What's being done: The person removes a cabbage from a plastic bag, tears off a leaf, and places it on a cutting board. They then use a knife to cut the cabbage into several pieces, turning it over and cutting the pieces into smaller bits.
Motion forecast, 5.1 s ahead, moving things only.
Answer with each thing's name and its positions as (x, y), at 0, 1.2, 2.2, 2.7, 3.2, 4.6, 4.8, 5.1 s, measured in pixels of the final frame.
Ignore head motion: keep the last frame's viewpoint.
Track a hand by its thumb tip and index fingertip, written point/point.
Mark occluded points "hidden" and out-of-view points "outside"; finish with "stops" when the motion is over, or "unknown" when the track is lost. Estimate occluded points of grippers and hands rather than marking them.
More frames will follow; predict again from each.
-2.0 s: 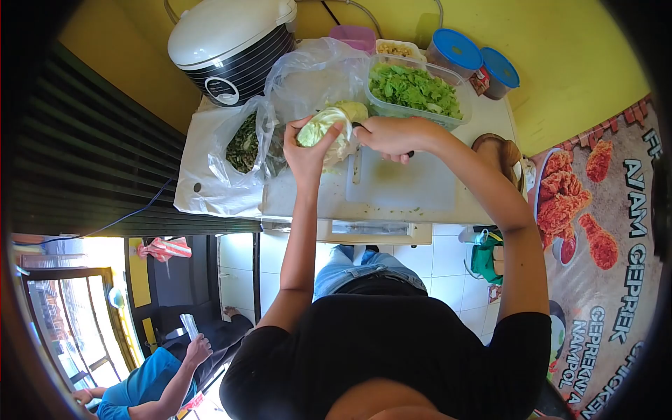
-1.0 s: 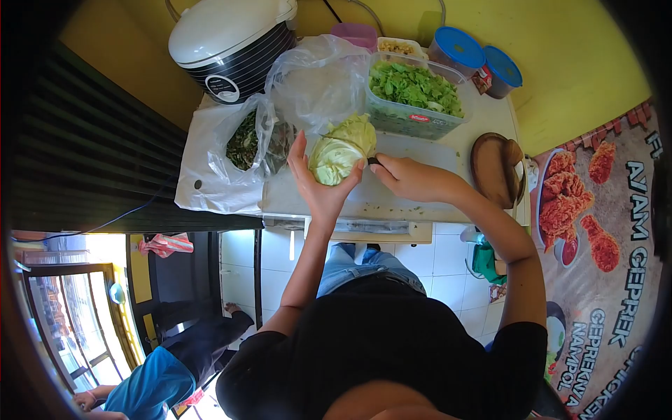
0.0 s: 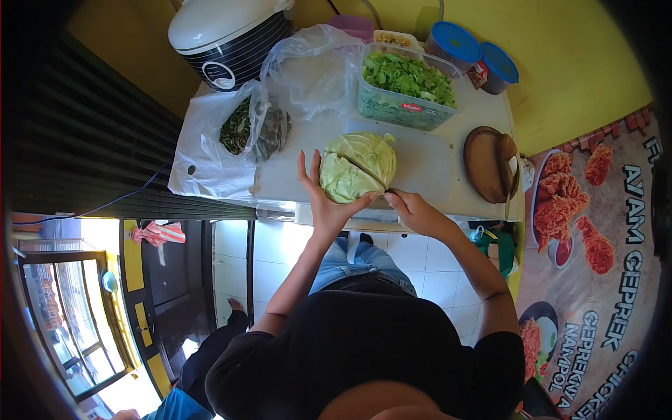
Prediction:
pale green cabbage: (358, 168) (378, 172) (378, 160) stops
black-handled kitchen knife: (382, 189) (407, 182) (413, 124) hidden hidden hidden hidden (387, 127)
left hand: (373, 196)/(301, 154) (389, 201)/(343, 153) (370, 149)/(357, 115) (359, 144)/(355, 122) (360, 144)/(358, 123) (371, 149)/(363, 125) stops
right hand: (387, 197)/(383, 198) (434, 201)/(426, 192) (402, 86)/(389, 81) (397, 79)/(390, 73) (384, 82)/(375, 86) (392, 96)/(386, 112) (388, 96)/(385, 114) (394, 79)/(390, 100)

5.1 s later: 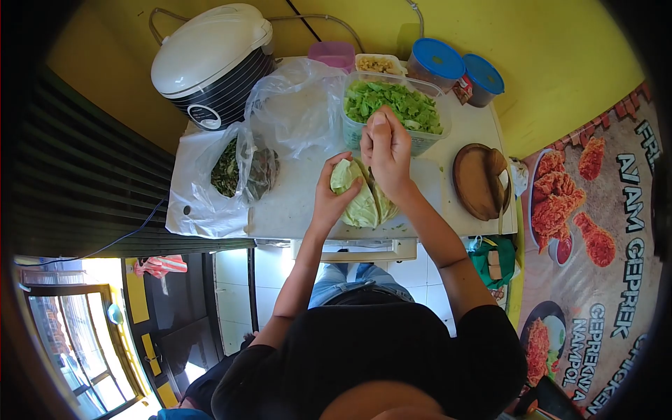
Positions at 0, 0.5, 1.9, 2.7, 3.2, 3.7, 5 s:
pale green cabbage: (365, 193) (371, 191) (381, 187) (379, 189) (378, 188) (375, 188) hidden
black-handled kitchen knife: (370, 170) (376, 182) (410, 149) (384, 186) (379, 179) hidden hidden
left hand: (360, 182)/(350, 156) (371, 190)/(353, 155) (384, 202)/(357, 150) stops
right hand: (373, 120)/(371, 141) (368, 119)/(369, 139) (435, 78)/(423, 104) (403, 128)/(393, 148) (401, 143)/(391, 158) (383, 144)/(382, 161) (374, 119)/(372, 142)

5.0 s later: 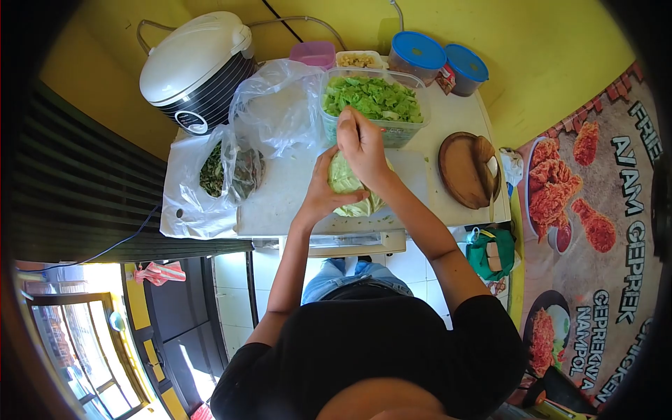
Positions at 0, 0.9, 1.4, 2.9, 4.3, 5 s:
black-handled kitchen knife: hidden (365, 169) (362, 144) (375, 187) (378, 192) (389, 200)
right hand: (345, 111)/(346, 133) (349, 122)/(356, 145) (332, 124)/(362, 142) (396, 209)/(392, 194) (386, 203)/(400, 208) (395, 213)/(408, 216)

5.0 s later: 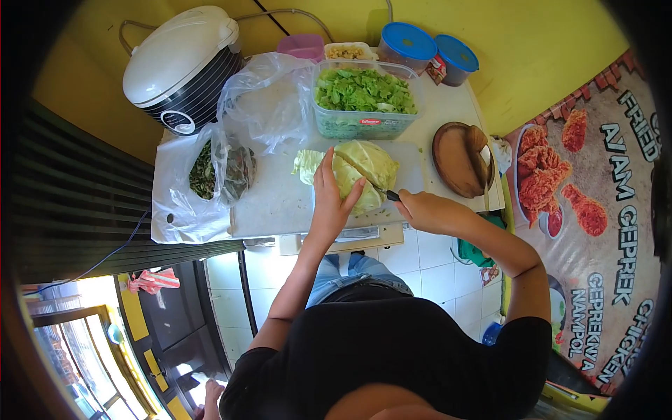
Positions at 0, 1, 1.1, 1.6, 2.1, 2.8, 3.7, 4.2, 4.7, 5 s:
black-handled kitchen knife: (386, 193) (382, 197) (382, 196) (384, 192) (377, 183) (397, 145) (371, 151) (359, 154) (367, 158) (372, 169)
left hand: (362, 183)/(329, 152) (365, 188)/(331, 153) (364, 187)/(331, 153) (363, 187)/(325, 151) (367, 180)/(319, 151) (352, 180)/(323, 140) stops
right hand: (394, 206)/(407, 208) (390, 209)/(400, 214) (391, 207)/(400, 213) (393, 206)/(403, 216) (392, 203)/(384, 192) (400, 95)/(377, 122) (369, 116)/(367, 152) (365, 97)/(365, 129) (374, 90)/(371, 125) (380, 118)/(372, 149)

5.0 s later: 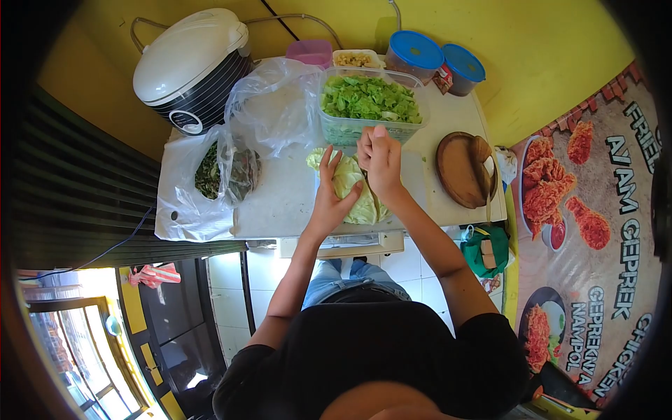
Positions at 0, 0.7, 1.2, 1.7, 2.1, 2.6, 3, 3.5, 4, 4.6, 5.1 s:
pale green cabbage: (359, 189) (370, 186) stops
black-handled kitchen knife: (373, 177) (381, 199) (378, 204) (383, 194) (384, 198) (383, 206) (381, 208) (385, 200) (408, 193) (389, 186) (388, 177)
left hand: (359, 186)/(328, 146) (361, 180)/(337, 149) (362, 182)/(340, 153) (363, 184)/(342, 153) (363, 190)/(334, 153) (369, 183)/(335, 155) (368, 186)/(344, 155) (365, 183)/(335, 154) (365, 178)/(343, 152) (356, 175)/(344, 156) (360, 184)/(339, 164)
right hand: (382, 126)/(374, 157) (417, 207)/(397, 219) (413, 243)/(396, 248) (431, 198)/(409, 219) (438, 209)/(416, 222) (417, 236)/(400, 245) (412, 253)/(394, 254) (433, 220)/(415, 232) (464, 224)/(436, 231) (431, 213)/(408, 209) (388, 204)/(398, 191)

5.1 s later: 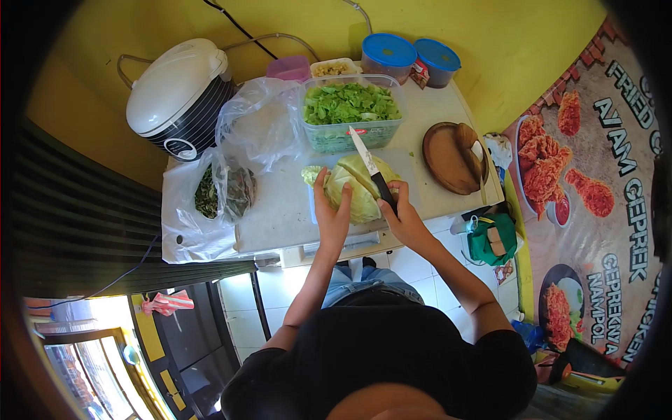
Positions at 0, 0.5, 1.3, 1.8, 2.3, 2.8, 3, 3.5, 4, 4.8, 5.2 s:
black-handled kitchen knife: (376, 175) (380, 190) (377, 195) (377, 198) (385, 199) (383, 200) (382, 200) (388, 209) (385, 205) (393, 214) (392, 213)
left hand: (349, 185)/(327, 169) (332, 174)/(315, 159) (367, 180)/(329, 155) (365, 181)/(334, 153) (366, 182)/(338, 156) (367, 182)/(337, 156) (366, 183)/(338, 158) (368, 190)/(343, 164) (361, 186)/(344, 163) (367, 192)/(339, 160) (362, 193)/(338, 161)
right hand: (380, 202)/(388, 187) (392, 206)/(399, 203) (384, 208)/(395, 206) (386, 212)/(397, 211) (398, 212)/(406, 209) (391, 213)/(400, 210) (393, 214)/(402, 209) (394, 223)/(400, 219) (395, 218)/(403, 216) (402, 227)/(410, 226) (401, 222)/(405, 228)

